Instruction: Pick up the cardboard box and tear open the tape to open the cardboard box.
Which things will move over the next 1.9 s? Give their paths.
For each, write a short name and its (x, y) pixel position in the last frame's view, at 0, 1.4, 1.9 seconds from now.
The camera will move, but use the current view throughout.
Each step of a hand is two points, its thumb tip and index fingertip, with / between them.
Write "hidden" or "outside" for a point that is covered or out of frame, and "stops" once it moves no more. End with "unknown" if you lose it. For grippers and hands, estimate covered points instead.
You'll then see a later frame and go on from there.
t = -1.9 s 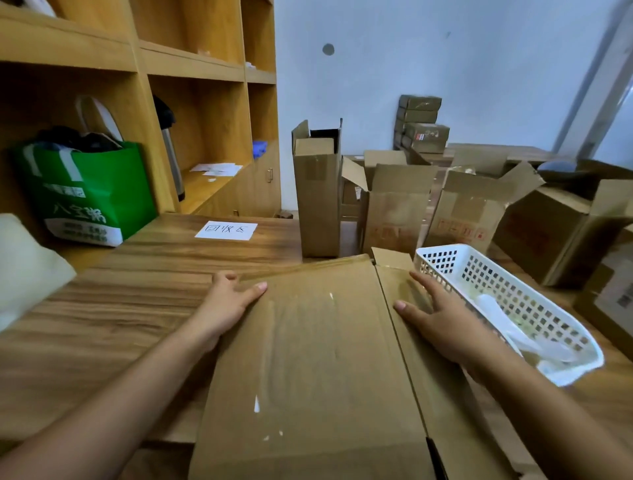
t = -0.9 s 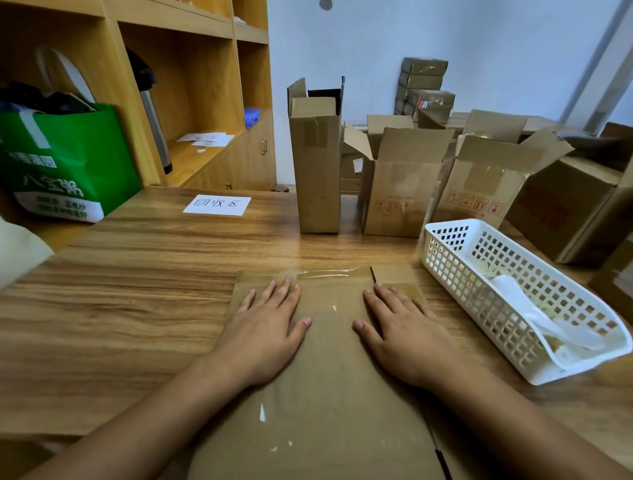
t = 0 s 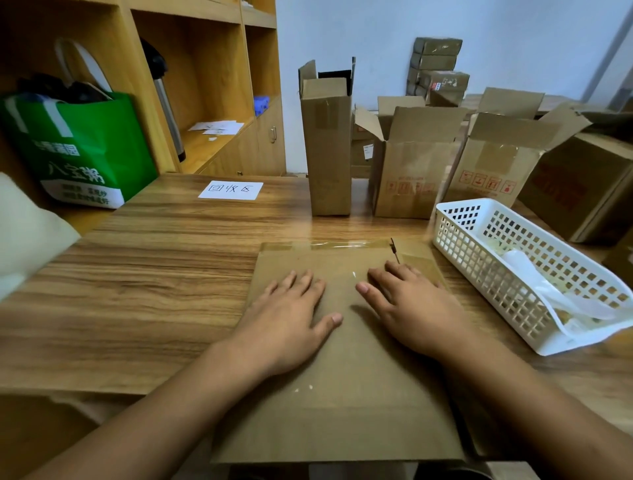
flattened cardboard box: (346, 341) (235, 278) (186, 244)
left hand: (339, 308)/(327, 268) (169, 264)/(165, 240) (143, 221)/(141, 211)
right hand: (358, 284)/(368, 263) (294, 255)/(311, 227) (215, 232)/(233, 212)

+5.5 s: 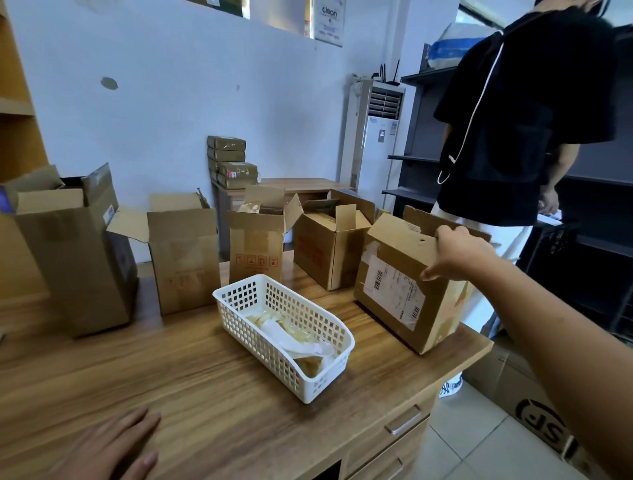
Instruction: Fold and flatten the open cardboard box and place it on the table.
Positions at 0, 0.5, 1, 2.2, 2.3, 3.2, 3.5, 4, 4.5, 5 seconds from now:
cardboard box with white shipping label: (415, 282) (445, 243) (326, 150) outside outside (79, 408) (72, 411) (80, 406) (77, 410) (75, 412)
strip of clear packing tape: hidden hidden hidden outside outside (104, 414) (96, 416) (104, 415) (101, 416) (75, 429)
right hand: (422, 280)/(441, 241) (487, 206)/(497, 180) (393, 117)/(421, 64) (164, 359)/(156, 334) (166, 361)/(156, 337) (143, 344)/(135, 348) (167, 273)/(142, 282) (98, 318)/(54, 336) (71, 343)/(38, 354) (71, 347)/(69, 357)

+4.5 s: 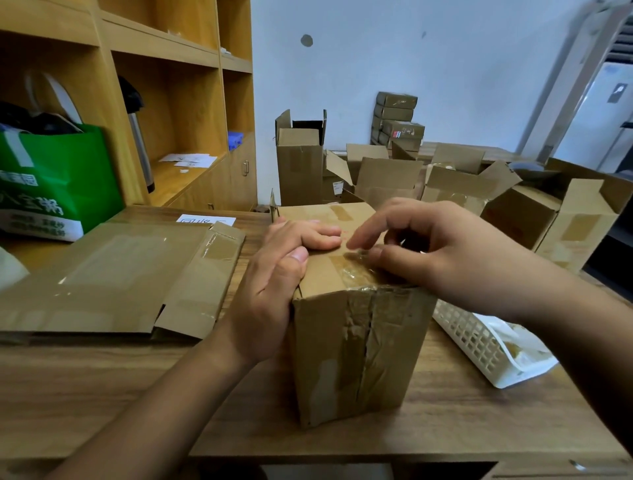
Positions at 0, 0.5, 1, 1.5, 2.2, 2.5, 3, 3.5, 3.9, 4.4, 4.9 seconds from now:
strip of clear packing tape: (370, 319) (370, 322) (370, 325) (372, 324) (373, 318) (377, 317) (397, 335) (396, 336) (396, 355) (391, 343) (398, 345)
left hand: (297, 246)/(335, 244) (299, 248)/(335, 247) (296, 249)/(333, 248) (293, 253)/(330, 250) (307, 263)/(361, 260) (304, 264)/(349, 266) (312, 262)/(351, 268) (367, 298)/(369, 267) (394, 307)/(375, 268) (403, 287)/(431, 270) (399, 283)/(422, 264)
right hand: (368, 253)/(350, 254) (370, 256)/(369, 264) (349, 276)/(335, 269) (397, 269)/(389, 267) (390, 274)/(379, 268) (410, 291)/(398, 284) (438, 348)/(433, 351) (409, 363)/(405, 353) (397, 376)/(405, 354) (398, 339)/(411, 363) (407, 349)/(414, 370)

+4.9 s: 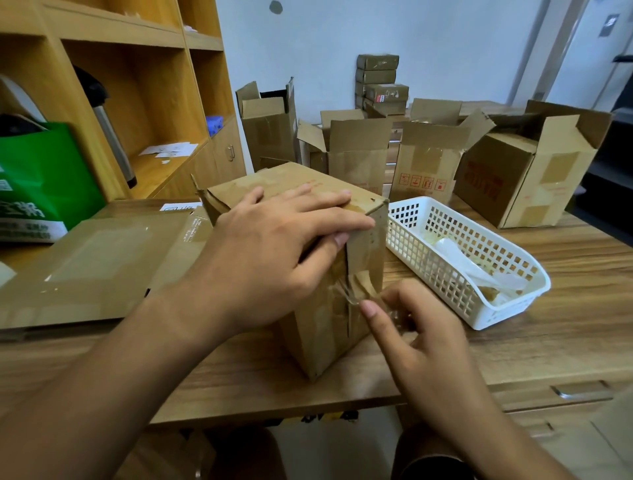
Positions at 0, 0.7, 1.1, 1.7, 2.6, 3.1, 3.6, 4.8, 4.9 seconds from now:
cardboard box with white shipping label: (312, 267) (323, 204) (296, 208) (294, 220) (303, 239) (310, 239) (316, 246) (318, 272) (307, 268)
strip of clear packing tape: (360, 295) (367, 180) (324, 166) (353, 162) (339, 204) (336, 218) (342, 225) (366, 250) (364, 255)
left hand: (346, 231)/(374, 213) (269, 368)/(294, 183) (228, 253)/(253, 145) (260, 324)/(229, 165) (339, 326)/(282, 158) (332, 321)/(288, 170) (319, 330)/(292, 191) (351, 356)/(323, 200) (334, 361)/(321, 209)
right hand: (368, 297)/(377, 315) (381, 171)/(379, 167) (328, 143)/(327, 143) (377, 139)/(374, 149) (330, 194)/(351, 187) (345, 197)/(336, 209) (352, 223)/(358, 215) (378, 240)/(372, 228) (369, 253)/(359, 238)

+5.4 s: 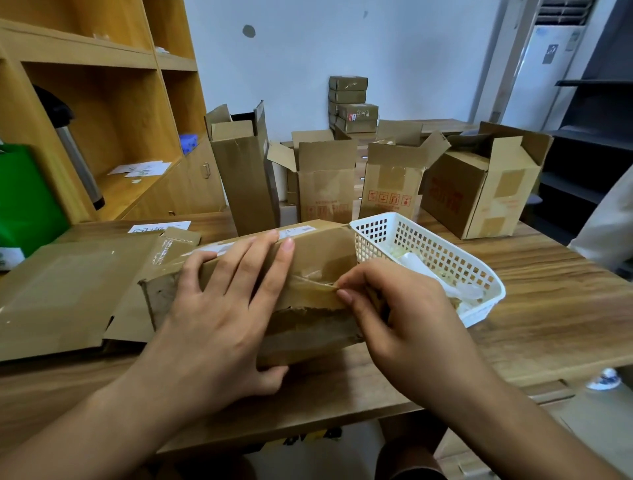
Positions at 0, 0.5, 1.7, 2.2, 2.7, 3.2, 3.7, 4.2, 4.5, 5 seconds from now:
cardboard box with white shipping label: (262, 295) (258, 301) (259, 297) (253, 295) (235, 302) (239, 304) (248, 301) (255, 300) (254, 304) (253, 306)
strip of clear packing tape: (324, 287) (389, 290) (349, 300) (406, 298) (447, 299) (479, 205) (421, 244) (413, 265) (420, 263) (425, 263)
left hand: (278, 369)/(274, 244) (268, 371)/(262, 242) (272, 368)/(259, 247) (251, 367)/(234, 246) (236, 384)/(240, 277) (264, 393)/(266, 316) (266, 356)/(273, 308) (267, 354)/(282, 308) (267, 352)/(281, 307) (261, 347)/(276, 305)
right hand: (345, 294)/(337, 294) (427, 287)/(430, 297) (338, 285)/(355, 291) (424, 280)/(437, 289) (463, 279)/(467, 285) (504, 180)/(506, 181) (432, 235)/(433, 230) (424, 270)/(407, 271) (429, 250)/(410, 248) (427, 238)/(433, 236)

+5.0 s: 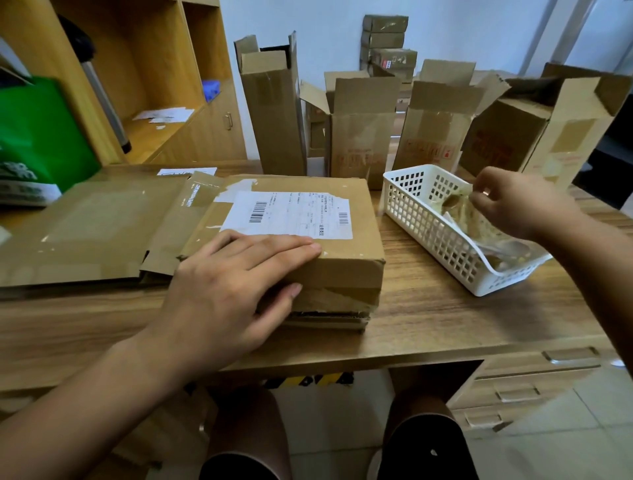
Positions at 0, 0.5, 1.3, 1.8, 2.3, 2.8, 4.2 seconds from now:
cardboard box with white shipping label: (289, 242) (286, 243) (292, 243) (298, 249) (299, 258) (300, 254) (308, 255)
left hand: (296, 283)/(313, 244) (291, 298)/(296, 238) (332, 302)/(320, 229) (347, 225)/(307, 233) (346, 205)/(298, 222) (350, 201)/(297, 222) (345, 203)/(307, 216)
right hand: (472, 190)/(478, 188) (402, 292)/(401, 288) (372, 281)/(389, 270) (356, 298)/(381, 280) (353, 319)/(363, 317) (324, 281)/(383, 223) (283, 304)/(282, 254)

